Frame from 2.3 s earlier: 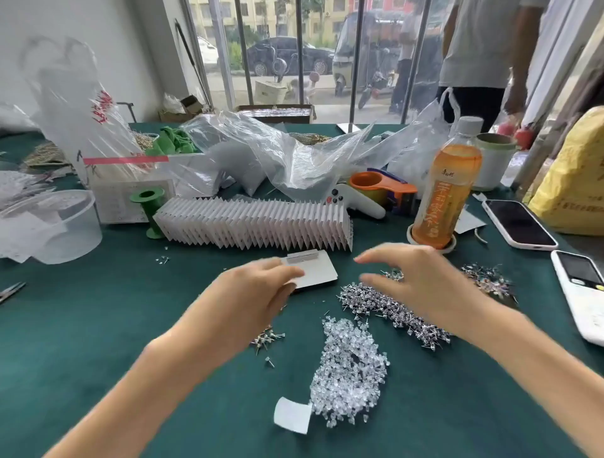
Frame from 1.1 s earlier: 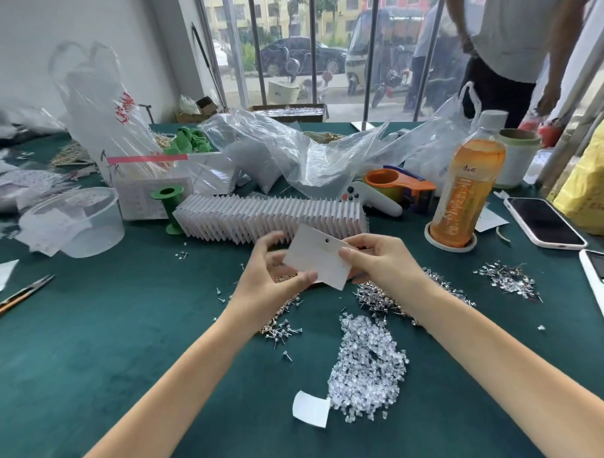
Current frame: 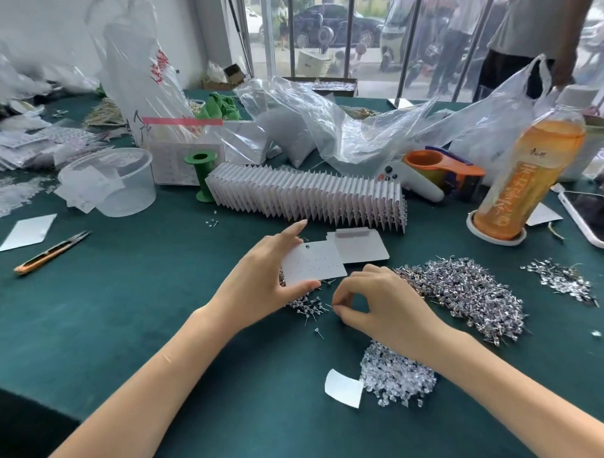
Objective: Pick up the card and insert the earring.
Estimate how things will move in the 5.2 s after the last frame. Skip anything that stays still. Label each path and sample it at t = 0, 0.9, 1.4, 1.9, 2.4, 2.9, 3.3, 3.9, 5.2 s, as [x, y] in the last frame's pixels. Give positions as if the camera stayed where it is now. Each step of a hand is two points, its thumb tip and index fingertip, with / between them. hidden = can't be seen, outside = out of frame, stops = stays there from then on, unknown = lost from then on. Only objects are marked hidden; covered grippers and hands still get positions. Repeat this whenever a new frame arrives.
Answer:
white earring display card: [313, 263] [316, 280] [315, 282] [310, 260] [310, 261] [326, 284] [324, 282] [337, 286] [452, 324]
small silver stud earring: [331, 306] [309, 273] [300, 275] [301, 276] [301, 278] [302, 280] [300, 281] [310, 283] hidden
small silver stud earring: [318, 331] [318, 331] [318, 331] [318, 331] [315, 322] [317, 273] [316, 281] [323, 283] hidden
left hand: [319, 284]/[304, 217] [331, 301]/[324, 223] [328, 301]/[322, 222] [319, 281]/[297, 208] [319, 283]/[299, 209] [336, 309]/[325, 221] [337, 308]/[325, 220] [343, 311]/[331, 217] [372, 299]/[377, 294]
right hand: [332, 308]/[330, 310] [317, 276]/[313, 276] [309, 275]/[301, 275] [308, 321]/[316, 317] [315, 314]/[318, 320] [325, 275]/[323, 276] [320, 283]/[319, 282] [319, 275]/[320, 245] [429, 321]/[470, 315]

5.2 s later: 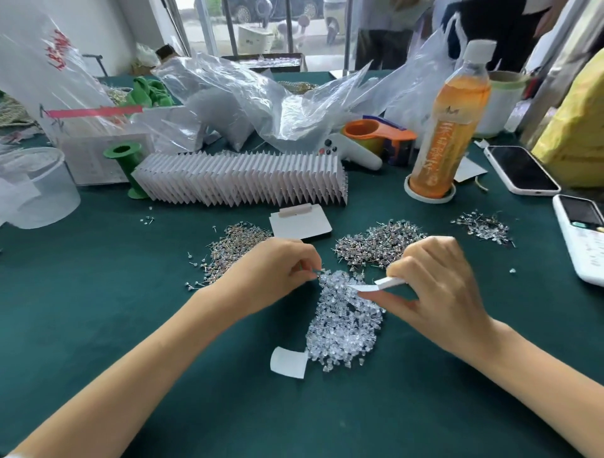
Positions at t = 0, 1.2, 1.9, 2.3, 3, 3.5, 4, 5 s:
white earring display card: [379, 283] [360, 302] [357, 310] [356, 312] [354, 311] [355, 309] [356, 307] [355, 312]
left hand: [315, 272]/[320, 267] [336, 295]/[350, 293] [340, 303]/[353, 283] [337, 305]/[353, 291] [337, 303]/[354, 293] [333, 299]/[355, 286] [346, 297]/[349, 279] [348, 307]/[355, 294]
right hand: [361, 284]/[397, 272] [353, 294]/[382, 285] [353, 298]/[377, 290] [349, 299]/[372, 292] [351, 298]/[371, 295] [353, 294]/[374, 294] [352, 291]/[374, 293] [352, 295]/[375, 298]

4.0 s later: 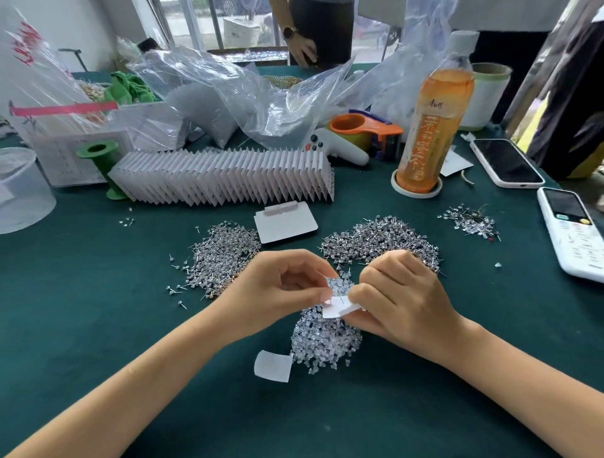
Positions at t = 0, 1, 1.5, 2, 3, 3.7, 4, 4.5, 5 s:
left hand: [331, 297]/[334, 279] [333, 308]/[340, 294] [334, 292]/[339, 273] [298, 268]/[311, 258] [342, 292]/[344, 269] [343, 296]/[348, 277] [347, 300]/[348, 281] stops

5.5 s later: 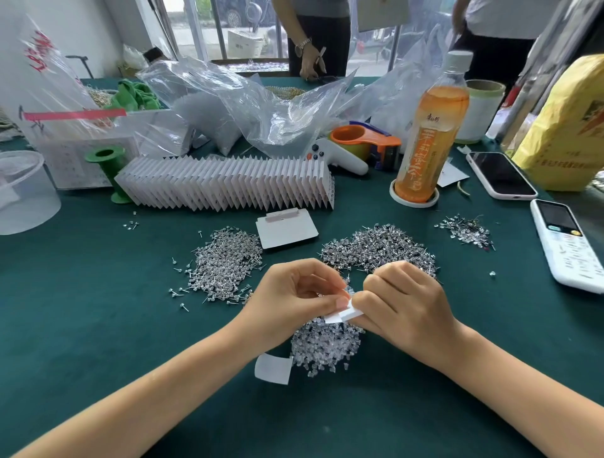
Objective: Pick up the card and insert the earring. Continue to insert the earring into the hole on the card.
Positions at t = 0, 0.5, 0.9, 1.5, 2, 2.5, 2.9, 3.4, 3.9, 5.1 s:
white earring display card: [343, 313] [345, 307] [342, 311] [344, 312] [342, 319] [363, 265] [343, 243] [324, 255] [283, 238] [261, 242]
small silver stud earring: hidden hidden hidden hidden hidden hidden [311, 246] [294, 258] [257, 248] [238, 250]
small silver stud earring: hidden hidden hidden hidden hidden hidden [323, 245] [305, 258] [268, 246] [248, 248]
left hand: [351, 305]/[348, 292] [344, 298]/[343, 285] [345, 299]/[346, 287] [347, 304]/[345, 293] [346, 308]/[346, 295] [331, 276]/[336, 270] [325, 267]/[321, 255] [319, 283]/[302, 220] [282, 267]/[270, 202] [262, 269]/[245, 210]
right hand: [343, 295]/[363, 300] [340, 298]/[366, 298] [342, 292]/[362, 298] [340, 296]/[362, 298] [338, 294]/[360, 297] [338, 279]/[368, 240] [360, 249]/[361, 247] [340, 263]/[340, 258] [342, 246]/[347, 248] [269, 275]/[266, 276]

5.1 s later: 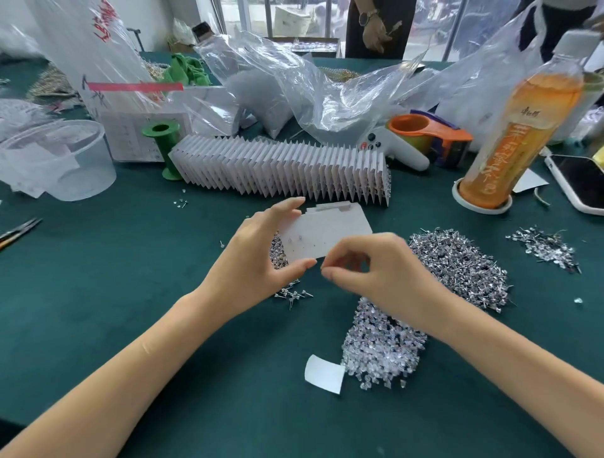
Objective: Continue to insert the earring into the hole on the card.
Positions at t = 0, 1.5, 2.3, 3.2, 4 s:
white earring display card: [316, 236] [313, 236] [324, 248] [330, 248] [337, 256]
small silver stud earring: [292, 243] [288, 241] [295, 250] [298, 249] [305, 257]
small silver stud earring: [302, 241] [297, 239] [306, 249] [311, 248] [317, 256]
small silver stud earring: [322, 269] [308, 236] [319, 248] [322, 247] [330, 255]
small silver stud earring: hidden hidden [339, 230] [335, 246] hidden
left hand: [314, 265]/[303, 200] [311, 263]/[296, 194] [319, 275]/[310, 202] [322, 275]/[312, 199] [327, 284]/[316, 196]
right hand: [324, 273]/[322, 274] [300, 297]/[295, 284] [338, 232]/[338, 230] [341, 229]/[343, 205] [331, 249]/[320, 250]

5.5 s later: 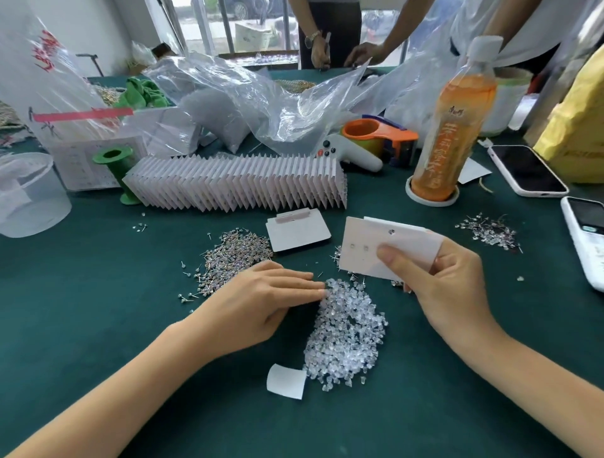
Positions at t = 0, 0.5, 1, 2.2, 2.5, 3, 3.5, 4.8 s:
white earring display card: [389, 249] [368, 273] [360, 283] [325, 345] [325, 346] [325, 345] [326, 347] [357, 284]
small silver stud earring: [354, 246] [332, 271] [325, 283] hidden hidden hidden hidden hidden
small silver stud earring: [366, 248] [345, 274] [338, 285] hidden hidden hidden hidden hidden
left hand: [288, 297]/[327, 292] [291, 301]/[296, 300] [298, 287]/[301, 280] [324, 319]/[329, 309] [324, 324]/[333, 314] [324, 318]/[332, 308] [325, 324]/[335, 310] [302, 266]/[305, 258]
right hand: [385, 251]/[388, 235] [363, 278]/[362, 262] [348, 285]/[348, 280] [333, 322]/[327, 325] [333, 324]/[330, 328] [335, 324]/[323, 326] [335, 319]/[326, 328] [359, 276]/[354, 271]

